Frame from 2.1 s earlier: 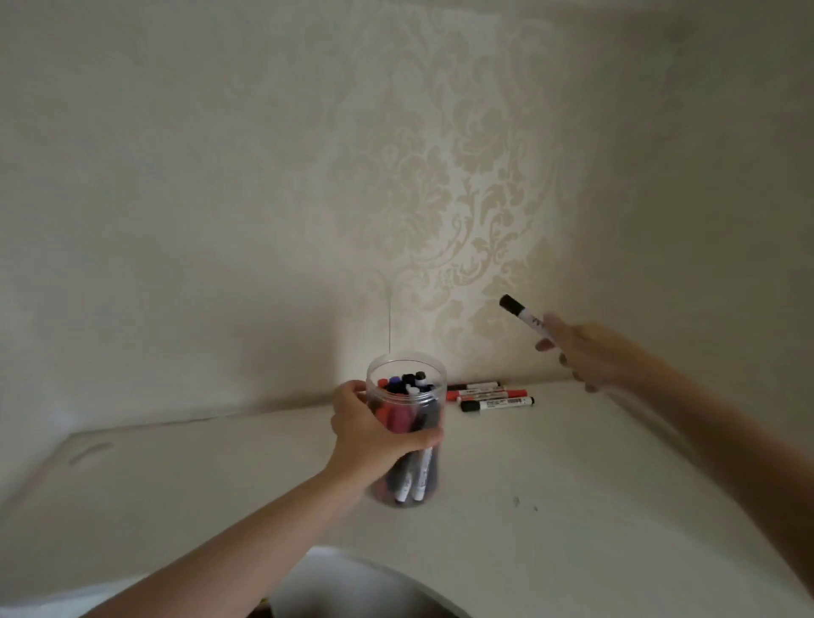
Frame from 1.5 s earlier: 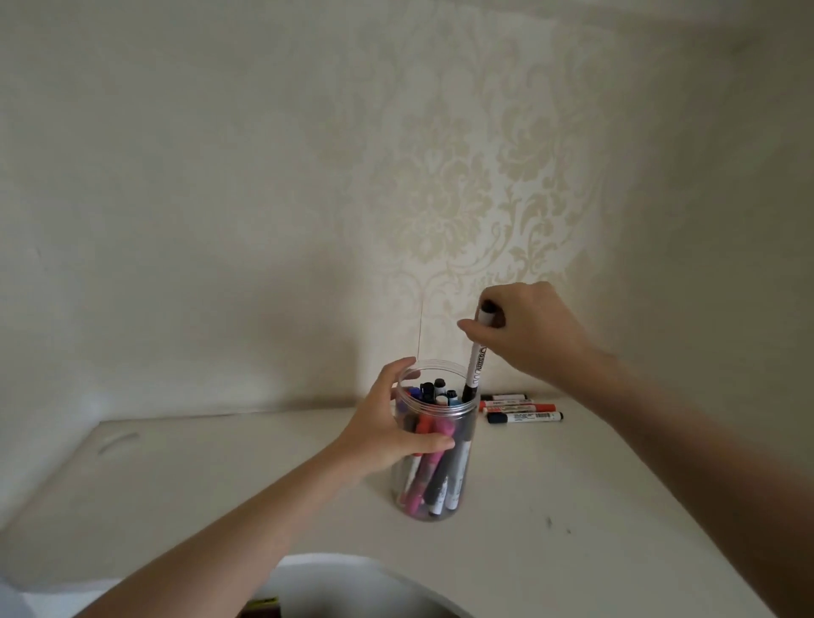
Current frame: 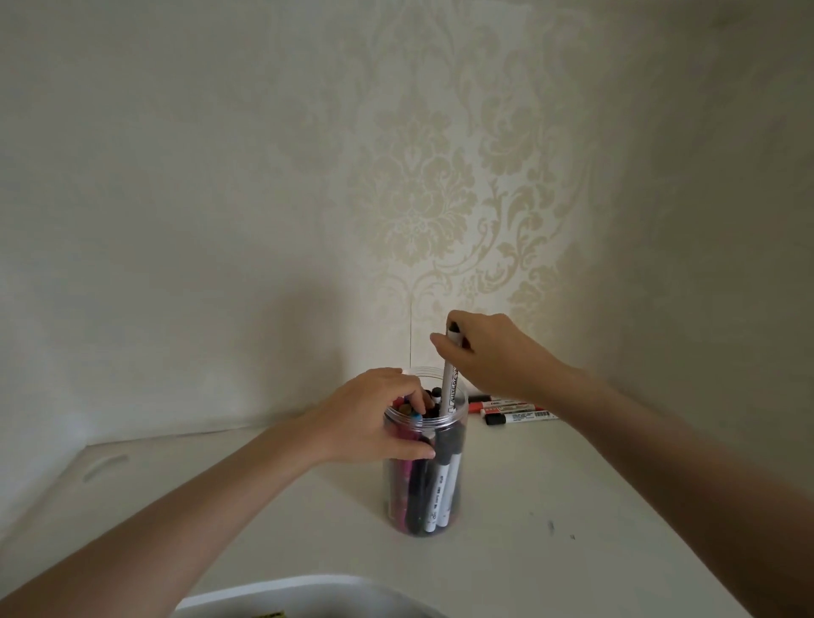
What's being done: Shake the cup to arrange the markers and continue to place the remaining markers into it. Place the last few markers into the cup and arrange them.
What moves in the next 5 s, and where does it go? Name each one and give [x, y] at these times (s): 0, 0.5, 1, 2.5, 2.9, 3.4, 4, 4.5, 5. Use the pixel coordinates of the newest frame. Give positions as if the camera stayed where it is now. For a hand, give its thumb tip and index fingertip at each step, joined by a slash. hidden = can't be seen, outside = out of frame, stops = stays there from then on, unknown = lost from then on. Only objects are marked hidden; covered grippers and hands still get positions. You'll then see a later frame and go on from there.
clear plastic cup of markers: [426, 459] [424, 458] [425, 458] [404, 420] [404, 420] [404, 420] [409, 429] stops
white marker with black cap: [450, 376] [436, 427] hidden hidden hidden hidden hidden hidden hidden
white marker with black cap: [521, 417] [521, 417] hidden [579, 452] [655, 468] [611, 449] [451, 291] [410, 333] [445, 294]
slim red-capped marker: [506, 408] hidden hidden hidden [616, 468] [558, 451] [448, 343] [429, 390] hidden
black and white marker: [481, 398] hidden hidden [500, 401] [524, 470] [491, 491] [477, 484] stops
thick red-capped marker: hidden hidden hidden [510, 417] [535, 496] [499, 515] stops
left hand: [435, 449]/[421, 416] [427, 442]/[428, 414] [427, 442]/[424, 417] [482, 418]/[494, 402] [506, 480]/[512, 471] [458, 533]/[459, 521] [434, 428]/[424, 372] [417, 424]/[408, 387] [417, 424]/[424, 377]
right hand: [433, 333]/[461, 352] [433, 381]/[441, 385] [431, 397]/[429, 376] [598, 462]/[580, 437] [654, 498]/[651, 501] [605, 473]/[593, 474] [461, 302]/[465, 314] [420, 344]/[428, 354] [444, 307]/[464, 335]

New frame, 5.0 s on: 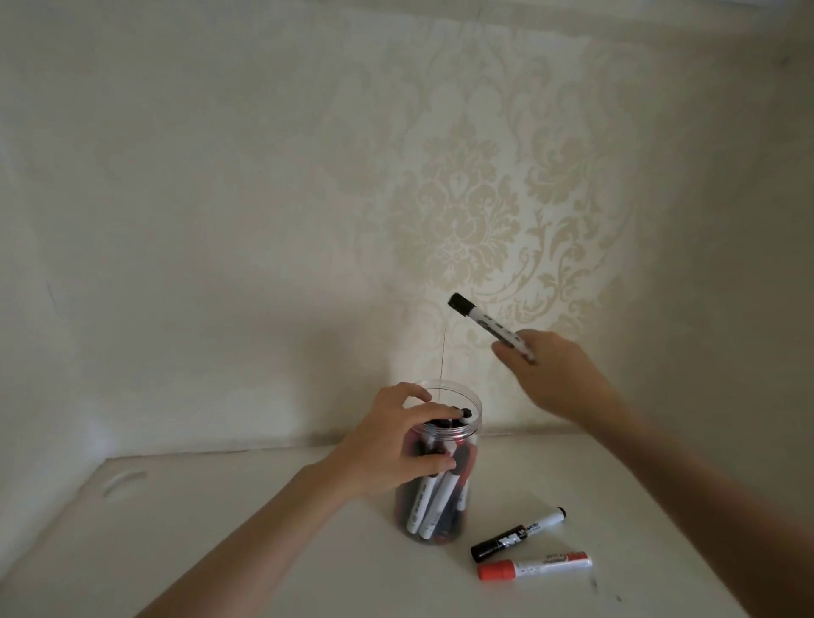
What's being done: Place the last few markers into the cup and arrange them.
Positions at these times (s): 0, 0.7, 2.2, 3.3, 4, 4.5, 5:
clear plastic cup of markers: [440, 465] [434, 466] [441, 472] [453, 473] stops
white marker with black cap: [492, 327] [477, 391] hidden hidden hidden hidden hidden
black and white marker: [519, 534] [519, 534] [597, 440] [487, 442] hidden hidden hidden
thick red-capped marker: [534, 566] [534, 566] [534, 566] [534, 566] [534, 566] [577, 357] [499, 390]
left hand: [456, 463]/[464, 412] [449, 465]/[444, 435] [459, 474]/[447, 400] [468, 478]/[459, 409] [467, 466]/[469, 440] [450, 472]/[447, 437] [452, 476]/[454, 430]
right hand: [490, 340]/[510, 371] [464, 346]/[494, 370] [636, 414]/[635, 409] [477, 397]/[492, 398] [556, 607]/[553, 567] [609, 320]/[594, 334] [518, 351]/[511, 364]

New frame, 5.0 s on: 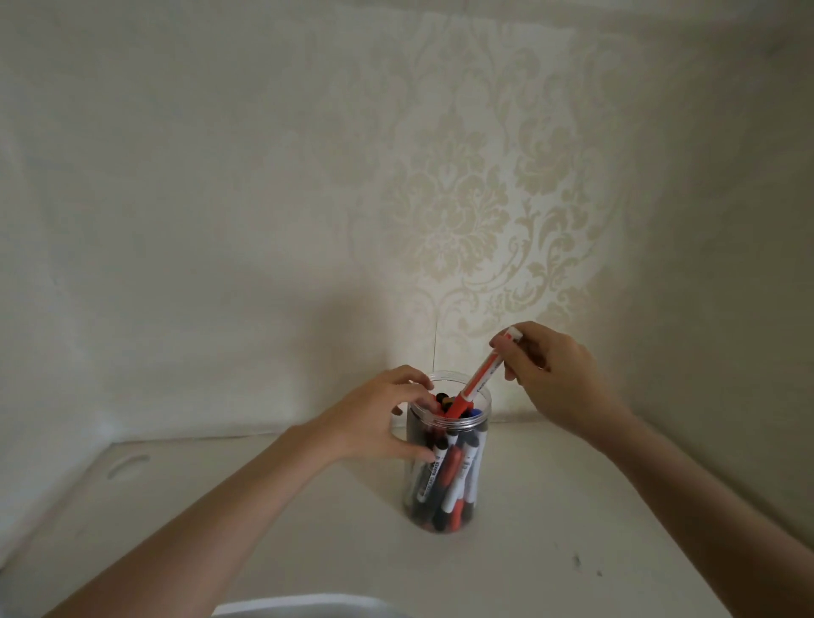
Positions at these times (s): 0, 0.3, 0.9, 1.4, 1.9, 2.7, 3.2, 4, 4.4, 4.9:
clear plastic cup of markers: [446, 455] [446, 454] [448, 452] [447, 452] [507, 468] [504, 454] [508, 450] [512, 434] stops
thick red-capped marker: [483, 373] [491, 375] [487, 366] [549, 332] [568, 466] [568, 474] [579, 484] [575, 470] stops
left hand: [438, 455]/[441, 413] [463, 451]/[469, 407] [456, 449]/[455, 415] [460, 492]/[438, 403] [511, 517]/[483, 420] [519, 479]/[501, 404] [487, 457]/[504, 407] [529, 499]/[527, 447] [522, 485]/[513, 444] [503, 486]/[526, 428]
right hand: [500, 335]/[494, 348] [503, 343]/[498, 349] [482, 321]/[488, 338] [587, 292]/[573, 302] [507, 549]/[517, 419] [502, 521]/[514, 418] [505, 515]/[522, 416] [501, 484]/[524, 401] [497, 472]/[521, 394] [496, 486]/[522, 399]

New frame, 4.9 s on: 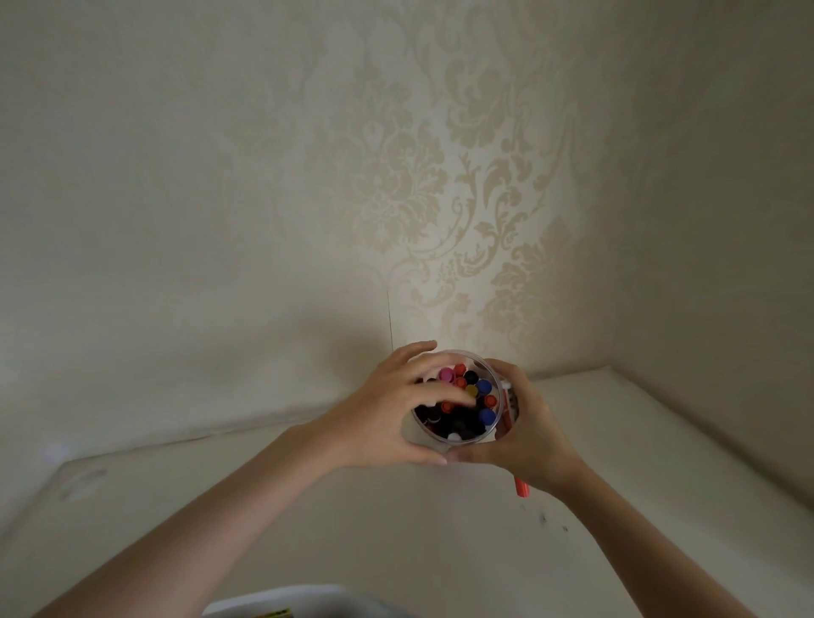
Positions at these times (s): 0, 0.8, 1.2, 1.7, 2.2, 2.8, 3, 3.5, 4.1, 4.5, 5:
clear plastic cup of markers: [458, 403] [452, 410] [449, 406] [443, 406] [434, 407] [428, 412] stops
thick red-capped marker: [514, 433] [503, 393] [476, 376] [475, 373] [462, 357] [442, 333] [432, 335] [467, 330] [462, 334] [470, 330] [456, 361]
left hand: [454, 459]/[475, 398] [452, 463]/[444, 356] [454, 461]/[439, 354] [446, 457]/[434, 349] [446, 437]/[420, 339] [447, 419]/[412, 334] [447, 419]/[412, 334] [427, 349]/[441, 372] [430, 363]/[441, 381] [450, 375]/[452, 376] [446, 380]/[448, 369]
right hand: [447, 461]/[472, 367] [528, 348]/[509, 356] [482, 329]/[469, 341] [483, 316]/[474, 335] [454, 330]/[458, 335] [424, 306]/[432, 307] [415, 312]/[423, 312] [465, 300]/[471, 303] [464, 306]/[470, 308] [474, 304]/[478, 303] [443, 347]/[448, 347]

